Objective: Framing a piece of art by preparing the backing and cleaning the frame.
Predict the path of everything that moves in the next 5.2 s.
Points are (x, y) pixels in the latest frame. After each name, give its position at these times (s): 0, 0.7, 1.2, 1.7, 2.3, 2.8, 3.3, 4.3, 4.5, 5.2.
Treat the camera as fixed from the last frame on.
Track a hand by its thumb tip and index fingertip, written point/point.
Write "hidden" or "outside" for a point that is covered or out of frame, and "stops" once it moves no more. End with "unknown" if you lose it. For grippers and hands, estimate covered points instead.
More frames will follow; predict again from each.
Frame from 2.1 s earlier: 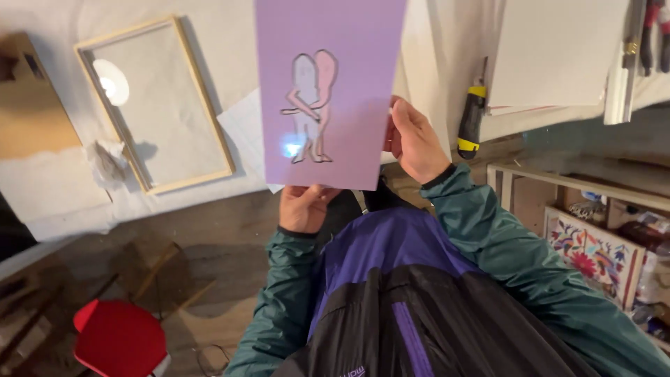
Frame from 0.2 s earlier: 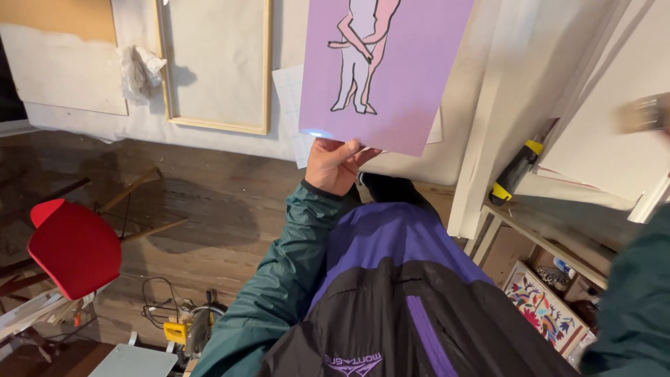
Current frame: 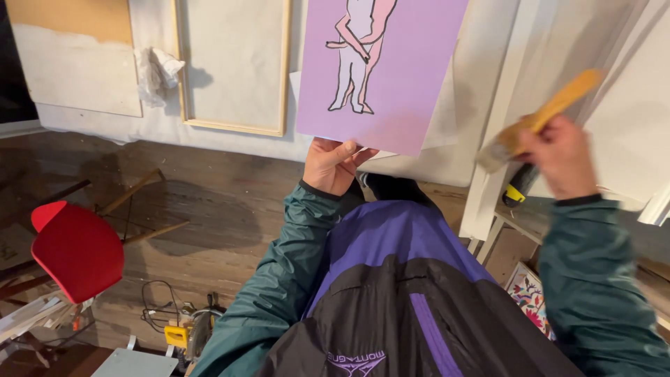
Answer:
purple art print with white back: (377, 58) (289, 72) (233, 40) (286, 40) (391, 52) (421, 94) (229, 69) (395, 67) (371, 85) (191, 36)
wooden picture frame with glass: (232, 52) (232, 52) (232, 52) (232, 52) (207, 31) (221, 29) (132, 2) stops
wooden-handled paintbrush: (539, 120) (429, 107) stops
left hand: (351, 142)/(353, 119) (256, 180)/(268, 156) (242, 184)/(245, 171) (159, 102)/(132, 87) (140, 61)/(131, 42) (152, 8)/outside (124, 40)/(134, 25) (155, 93)/(163, 78) (157, 105)/(142, 54) (135, 44)/(127, 22)
right hand: (531, 128)/(529, 118) (268, 81)/(255, 72) (197, 24)/(164, 33) (259, 15)/(212, 42) (369, 89)/(307, 49) (392, 69)/(376, 62) (239, 53)/(232, 41) (363, 65)/(359, 58) (355, 67)/(353, 62) (243, 53)/(249, 25)

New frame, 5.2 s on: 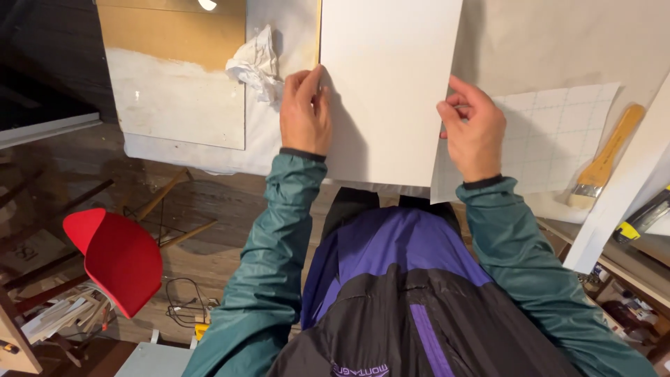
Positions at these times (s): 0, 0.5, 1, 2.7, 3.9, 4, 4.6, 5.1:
purple art print with white back: (387, 84) (380, 81) (377, 88) (380, 72) (443, 90) (544, 134) (597, 157) (596, 162)
wooden picture frame with glass: (318, 42) (318, 42) (377, 89) (380, 72) (447, 94) (559, 150) (612, 172) (613, 178)
left hand: (324, 87)/(319, 64) (324, 81)/(319, 55) (321, 101)/(316, 58) (343, 32)/(342, 10) (386, 131)/(379, 114) (495, 275)/(512, 242) (463, 327)/(478, 304) (462, 322)/(474, 302)
right hand: (441, 104)/(450, 76) (434, 97)/(444, 70) (427, 111)/(437, 73) unknown

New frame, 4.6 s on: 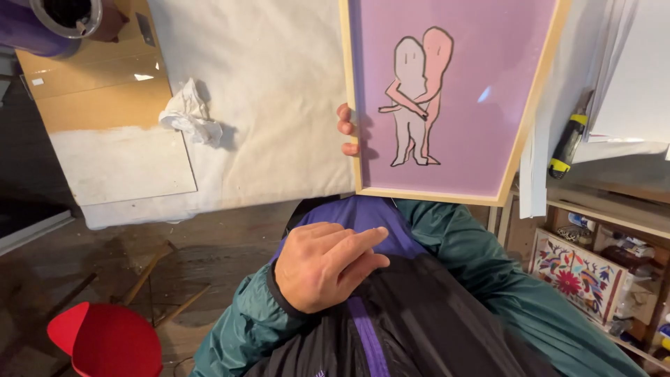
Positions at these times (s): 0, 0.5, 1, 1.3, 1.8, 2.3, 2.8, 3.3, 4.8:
purple art print with white back: (445, 84) (437, 85) (428, 85) (430, 85) (340, 84) (277, 104) (275, 93) (376, 83) hidden
wooden picture frame with glass: (445, 86) (437, 88) (428, 87) (430, 87) (332, 88) (277, 104) (275, 93) (376, 83) hidden
grid-printed backing paper: (437, 107) (437, 107) (437, 107) (437, 107) (437, 107) (437, 107) (437, 107) hidden (417, 74)
left hand: (383, 263)/(380, 232) (380, 259)/(376, 232) (375, 255)/(370, 231) (375, 252)/(369, 230) (326, 187)/(287, 128) (242, 143)/(225, 121) (230, 133)/(219, 110) (317, 99)/(310, 75) (402, 57)/(390, 89)
right hand: (407, 86)/(361, 96) (424, 57)/(346, 72) (416, 64)/(344, 65) (400, 79)/(347, 89) (367, 87)/(374, 57) (325, 123)/(336, 90) (337, 138)/(341, 109) (420, 170)/(421, 138) unknown

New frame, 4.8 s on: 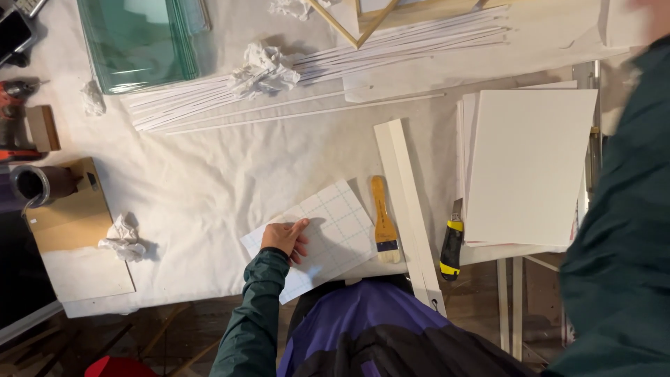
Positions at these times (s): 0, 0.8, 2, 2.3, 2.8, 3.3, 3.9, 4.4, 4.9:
light wooden picture frame: (356, 15) (272, 119) (227, 215) (209, 216) (259, 218) (276, 230) (276, 221) (289, 231) (288, 237)
grid-printed backing paper: (319, 232) (302, 266) (304, 262) (305, 256) (316, 249) (313, 248) (324, 218) (325, 224) (303, 216)
left hand: (307, 219)/(303, 243) (294, 249)/(299, 266) (169, 291)/(181, 286) (148, 293)/(163, 288) (183, 292)/(196, 289) (205, 289)/(216, 287) (201, 281)/(214, 279) (210, 284)/(219, 287) (193, 290)/(184, 296)

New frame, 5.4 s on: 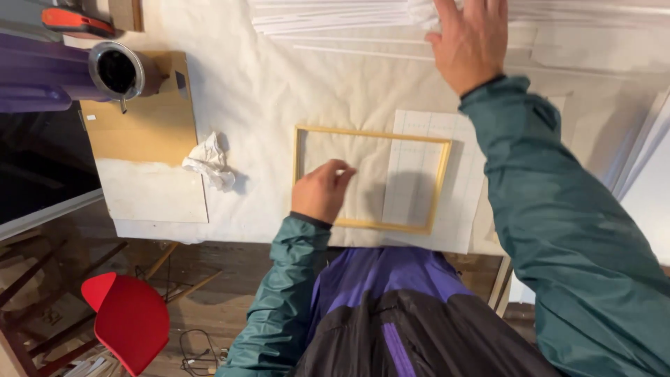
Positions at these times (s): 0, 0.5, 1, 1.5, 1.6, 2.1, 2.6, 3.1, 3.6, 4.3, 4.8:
small crumpled white paper towel: (209, 161) (209, 161) (209, 161) (209, 161) (209, 161) (284, 84) outside outside outside outside outside
large crumpled white paper towel: (423, 13) (425, 35) (391, 85) (258, 147) (208, 177) (203, 73) outside outside outside outside outside
left hand: (351, 169)/(342, 168) (405, 70)/(372, 32) (368, 94)/(374, 100) (262, 156)/(259, 144) (218, 184)/(214, 171) (209, 74)/(198, 60) outside outside outside outside outside
right hand: (433, 29)/outside (450, 28)/(439, 11) (413, 82)/(414, 73) (289, 138)/(282, 127) (248, 152)/(242, 128) (281, 94)/(280, 78) outside outside outside outside outside

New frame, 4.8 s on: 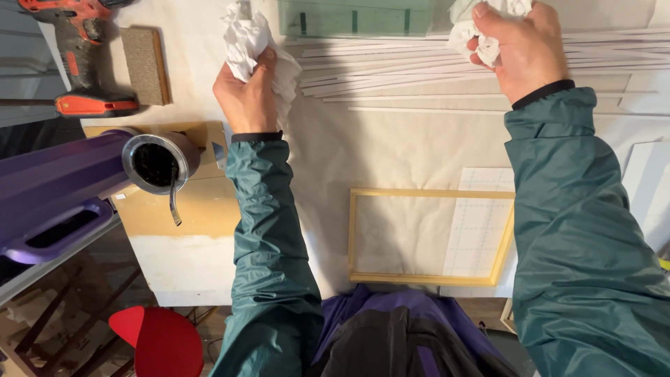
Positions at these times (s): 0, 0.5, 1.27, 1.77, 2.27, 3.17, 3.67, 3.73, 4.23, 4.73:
small crumpled white paper towel: (479, 26) (480, 28) (491, 33) (472, 39) (495, 33) (496, 40) (598, 54) (604, 64) (631, 232) (632, 199)
large crumpled white paper towel: (254, 50) (312, 56) (304, 62) (307, 64) (307, 68) (299, 66) (290, 62) (287, 64) (290, 241) (339, 323)
clear glass pane: (382, 16) (383, 18) (382, 23) (382, 26) (388, 28) (398, 28) (490, 47) (511, 52) (554, 173) (513, 185)
left hand: (267, 51)/(263, 45) (318, 47)/(317, 47) (309, 52)/(310, 47) (318, 57)/(314, 49) (319, 60)/(314, 51) (308, 58)/(305, 48) (297, 48)/(297, 43) (294, 54)/(293, 48) (286, 234)/(295, 225) (333, 298)/(334, 287)
right hand: (480, 10)/(481, 7) outside (515, 6)/outside (486, 17)/outside outside (502, 19)/(509, 1) (603, 66)/(595, 71) (620, 80)/(615, 89) (642, 249)/(652, 228) (642, 227)/(626, 211)

